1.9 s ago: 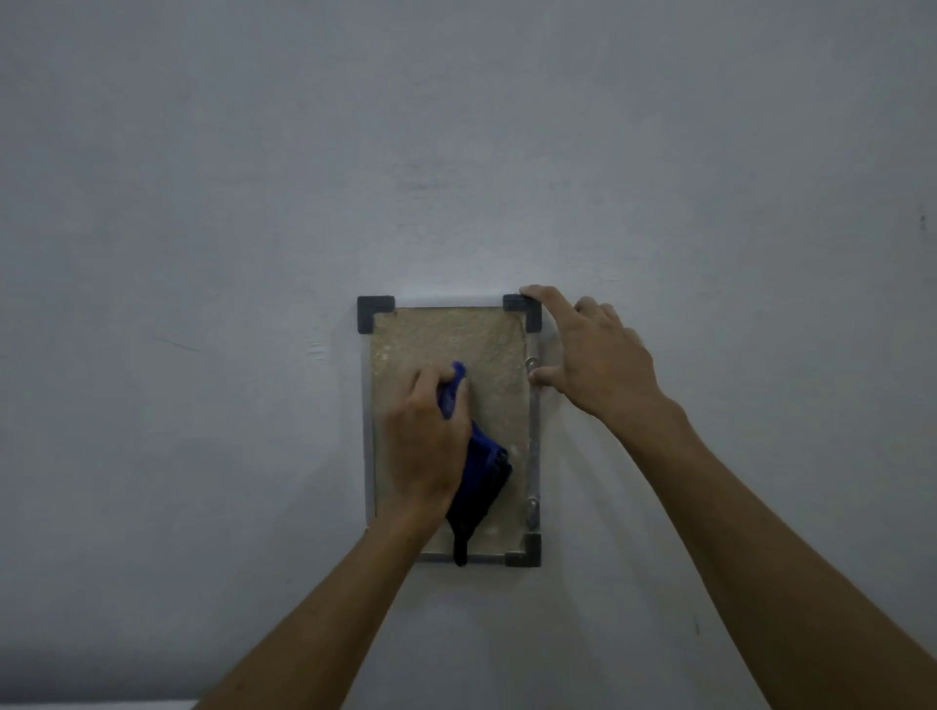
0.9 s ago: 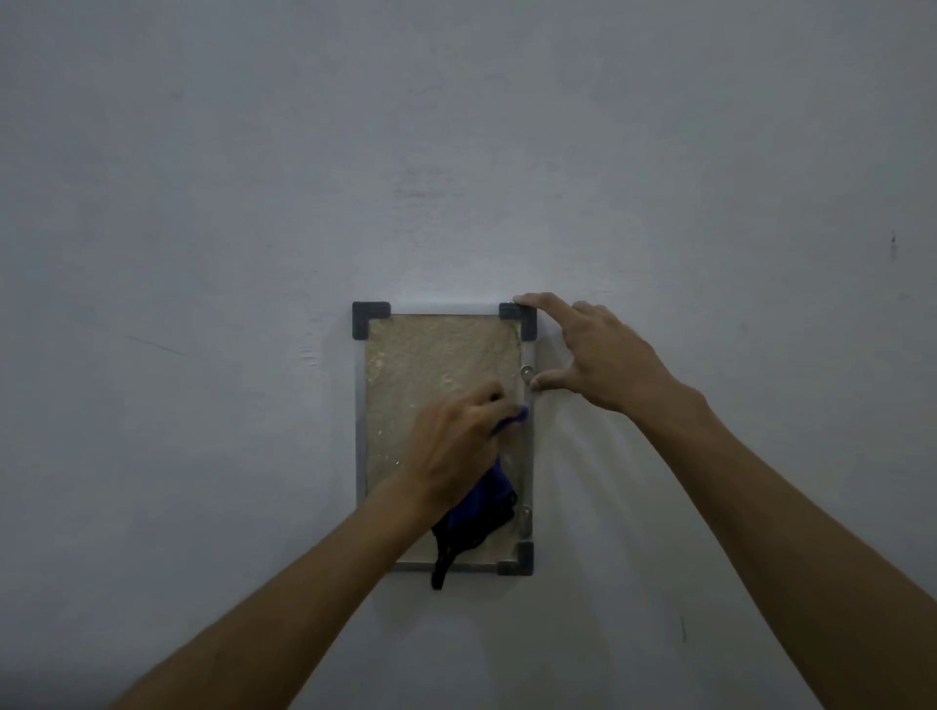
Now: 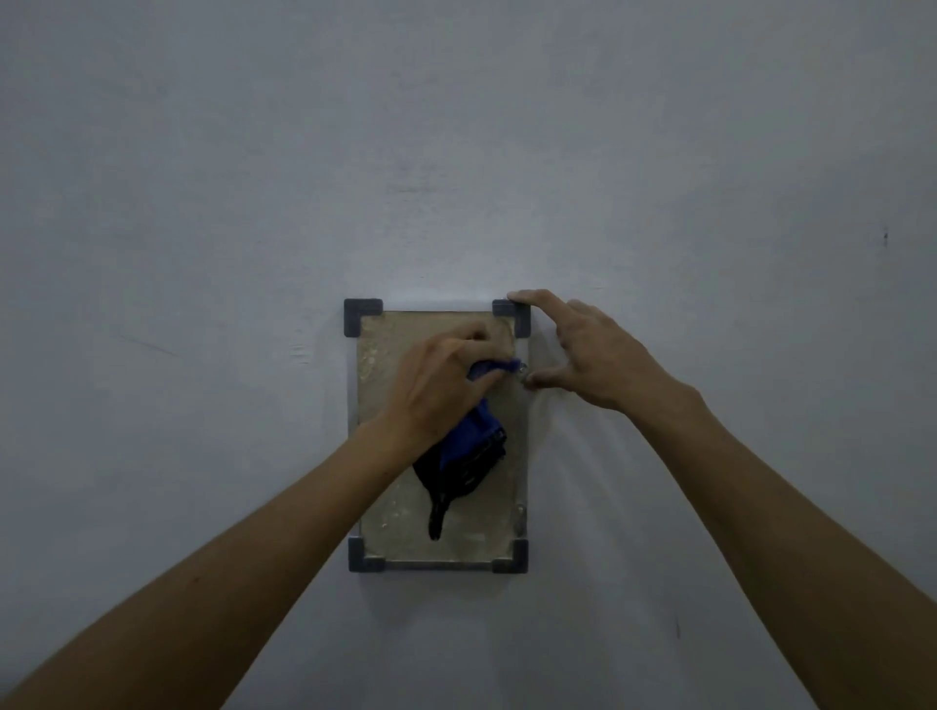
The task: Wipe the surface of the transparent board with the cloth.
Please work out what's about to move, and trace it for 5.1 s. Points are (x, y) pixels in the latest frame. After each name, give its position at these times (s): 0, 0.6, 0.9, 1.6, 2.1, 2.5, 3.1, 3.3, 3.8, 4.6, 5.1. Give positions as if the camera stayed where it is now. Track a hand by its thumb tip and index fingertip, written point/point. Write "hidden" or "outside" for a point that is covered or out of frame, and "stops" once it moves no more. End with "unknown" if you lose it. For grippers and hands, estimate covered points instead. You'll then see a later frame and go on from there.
blue and black cloth: (466, 442) (483, 515) (502, 484) (495, 499) (471, 508) (406, 500) (377, 509) (373, 490) (419, 472) (398, 441) (424, 437)
left hand: (510, 362)/(510, 350) (520, 437)/(521, 424) (493, 406)/(482, 410) (488, 419)/(479, 422) (469, 425)/(459, 430) (398, 412)/(390, 420) (401, 420)/(395, 422) (387, 400)/(380, 402) (426, 380)/(419, 382) (429, 361)/(423, 351) (459, 356)/(456, 348)

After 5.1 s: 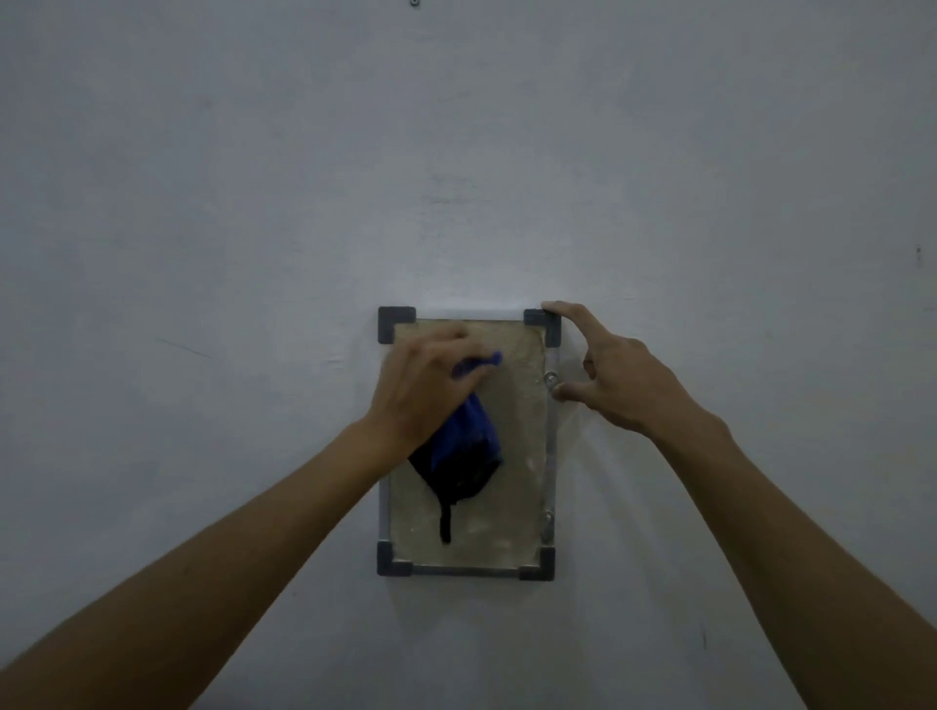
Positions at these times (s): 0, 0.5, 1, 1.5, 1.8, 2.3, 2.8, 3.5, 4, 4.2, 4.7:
blue and black cloth: (458, 442) (502, 418) (503, 477) (519, 545) (510, 512) (514, 544) (522, 556) (563, 559) (574, 467) (555, 518) (544, 483)
left hand: (494, 364)/(490, 356) (538, 337)/(533, 328) (547, 402)/(545, 396) (552, 465)/(550, 463) (531, 428)/(527, 422) (537, 461)/(535, 459) (521, 462)/(509, 458) (487, 438)/(492, 437) (431, 369)/(426, 307) (431, 372)/(424, 309) (425, 388)/(424, 303)
right hand: (552, 385)/(549, 299) (552, 387)/(550, 302) (554, 387)/(551, 302) (554, 387)/(552, 301) (556, 387)/(552, 301) (555, 386)/(552, 300) (544, 434)/(547, 428) (536, 471)/(538, 461) (525, 402)/(525, 400) (513, 468)/(511, 463) (513, 426)/(513, 422)

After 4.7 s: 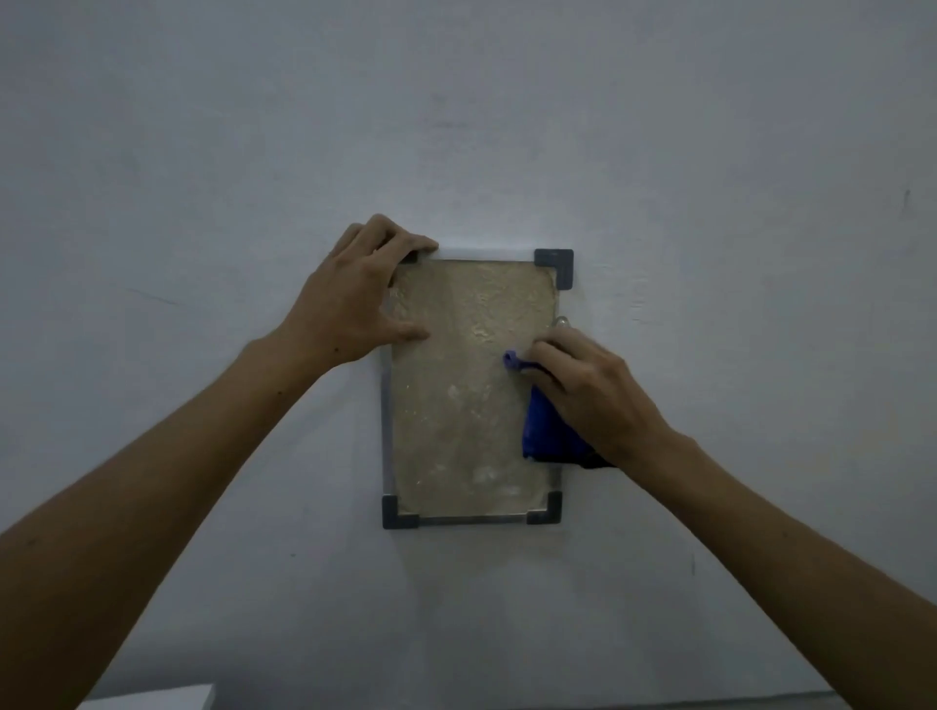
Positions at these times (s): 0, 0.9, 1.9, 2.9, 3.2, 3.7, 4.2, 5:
blue and black cloth: (559, 429) (541, 463) (528, 449) (495, 452) (481, 445) (428, 466) (412, 466) (448, 469)
left hand: (432, 337)/(427, 243) (432, 338)/(426, 246) (431, 338)/(426, 248) (398, 319)/(413, 242) (392, 325)/(402, 238) (392, 341)/(398, 239) (393, 343)/(400, 241) (395, 364)/(400, 244)
right hand: (526, 373)/(525, 369) (502, 411)/(496, 405) (491, 396)/(489, 394) (460, 391)/(460, 391) (456, 382)/(454, 382) (419, 393)/(424, 392) (409, 384)/(413, 382) (464, 405)/(476, 406)

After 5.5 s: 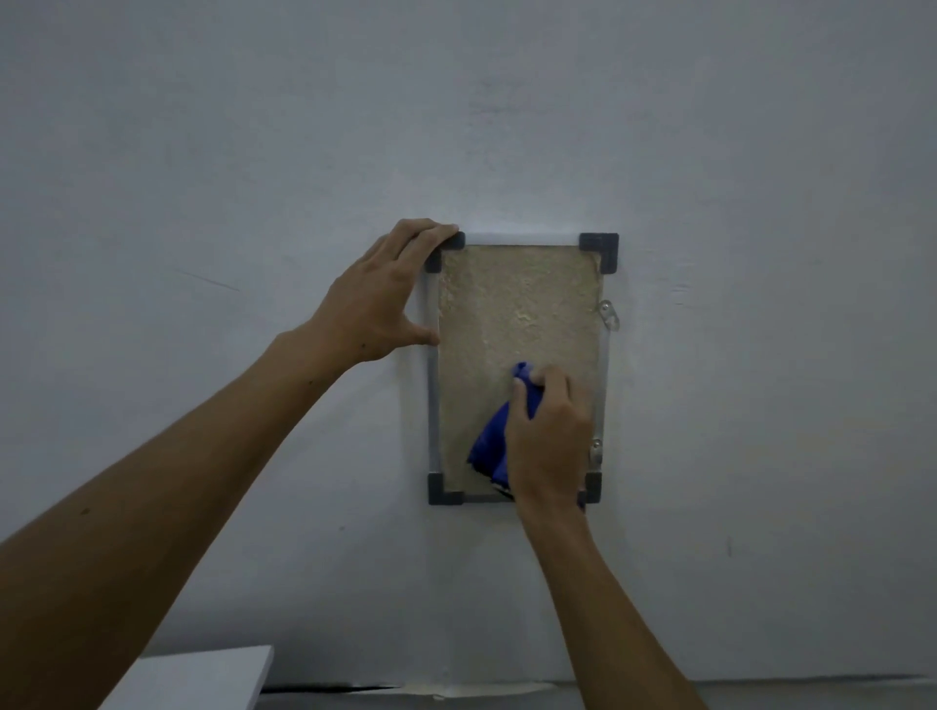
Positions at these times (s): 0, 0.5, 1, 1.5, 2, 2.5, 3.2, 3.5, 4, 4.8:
blue and black cloth: (502, 442) (540, 436) (534, 441) (521, 475) (527, 471) (586, 458) (588, 507) (602, 463) (628, 505) (638, 553)
left hand: (444, 347)/(450, 230) (444, 349)/(451, 230) (445, 348)/(451, 229) (445, 355)/(451, 231) (444, 356)/(452, 230) (445, 357)/(453, 229) (446, 357)/(452, 231) (445, 358)/(452, 230) (447, 375)/(452, 227) (445, 374)/(450, 228)
right hand: (520, 381)/(529, 382) (571, 376)/(577, 381) (560, 377)/(567, 381) (539, 395)/(546, 400) (544, 392)/(550, 395) (594, 386)/(599, 387) (590, 434)/(593, 437) (598, 390)/(603, 395) (595, 435)/(606, 442) (588, 472)/(596, 477)

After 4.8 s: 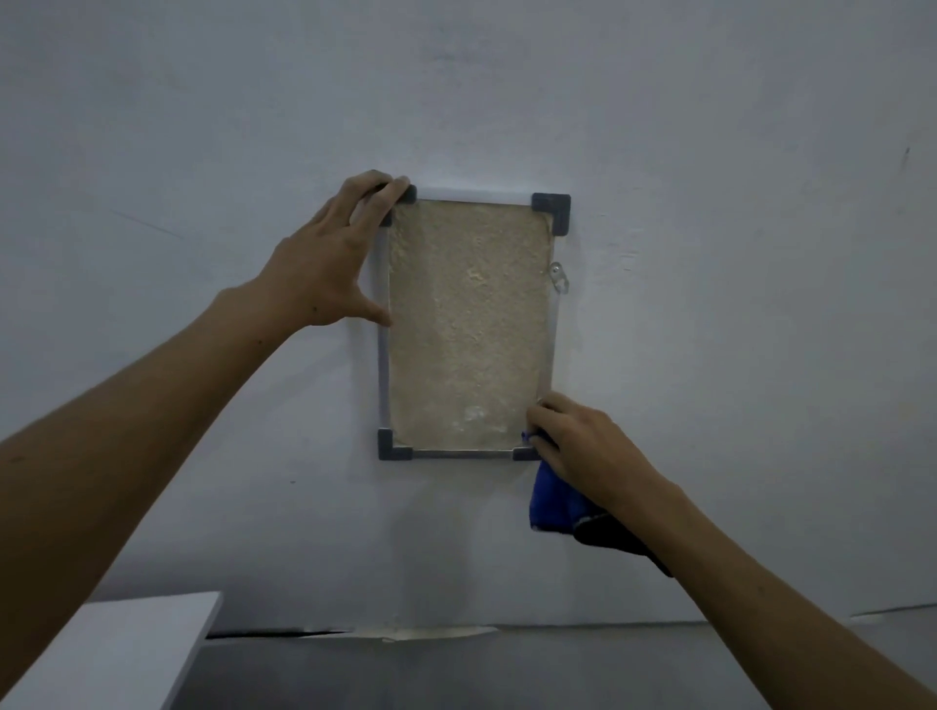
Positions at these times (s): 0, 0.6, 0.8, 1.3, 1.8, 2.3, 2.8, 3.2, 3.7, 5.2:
blue and black cloth: (572, 505) (556, 518) (552, 474) (537, 473) (541, 508) (558, 521) (535, 514) (525, 510) (493, 513) (403, 529)
left hand: (393, 331)/(399, 181) (394, 331)/(399, 181) (392, 329)/(399, 180) (398, 324)/(366, 187) (394, 352)/(357, 309) (397, 408)/(379, 395) (394, 409)/(376, 399) (393, 410)/(376, 401) (391, 411)/(375, 403) (391, 412)/(376, 413)
right hand: (532, 430)/(539, 436) (527, 455)/(532, 460) (530, 397)/(542, 404) (526, 396)/(534, 402) (519, 435)/(525, 445) (534, 437)/(534, 441) (509, 448)/(512, 451) (502, 448)/(505, 449) (481, 450)/(485, 448) (414, 449)/(415, 450)

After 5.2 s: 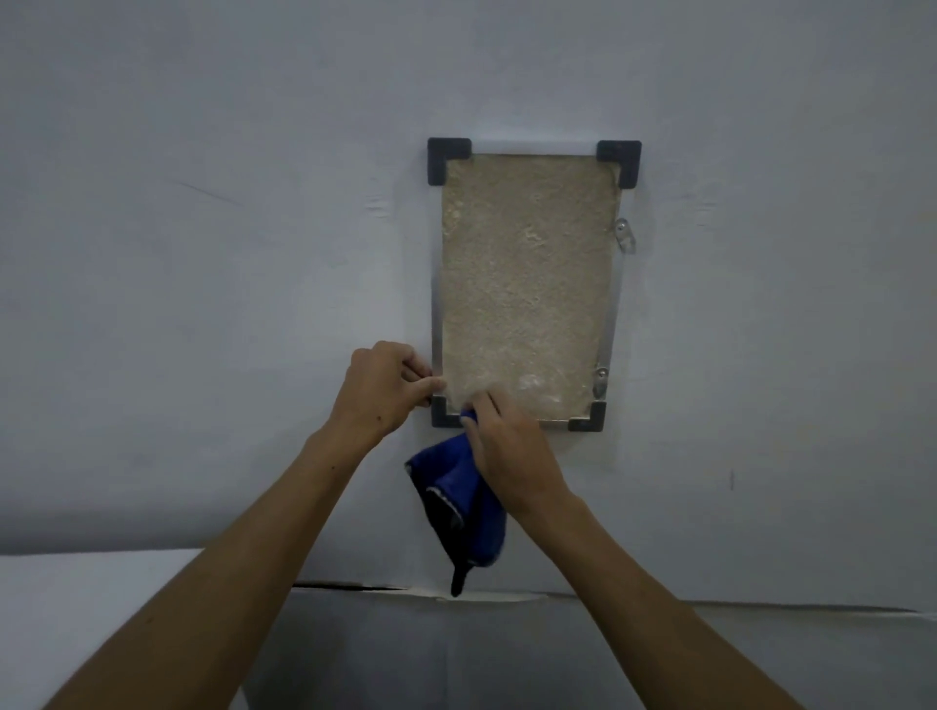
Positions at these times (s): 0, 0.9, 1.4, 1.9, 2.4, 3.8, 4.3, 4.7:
blue and black cloth: (458, 495) (527, 488) (478, 492) (473, 472) (460, 456) (468, 392) (467, 414) (478, 444)
left hand: (445, 380)/(430, 380) (443, 380)/(430, 380) (442, 378)/(431, 383) (438, 378)/(432, 383) (437, 379)/(432, 383) (435, 299)/(428, 308) (446, 297)/(432, 292) (444, 310)/(432, 305)
right hand: (468, 417)/(469, 418) (516, 420)/(521, 418) (468, 431)/(466, 424) (452, 407)/(457, 409) (450, 397)/(455, 398) (458, 318)/(460, 318) (457, 335)/(458, 334) (455, 368)/(455, 365)

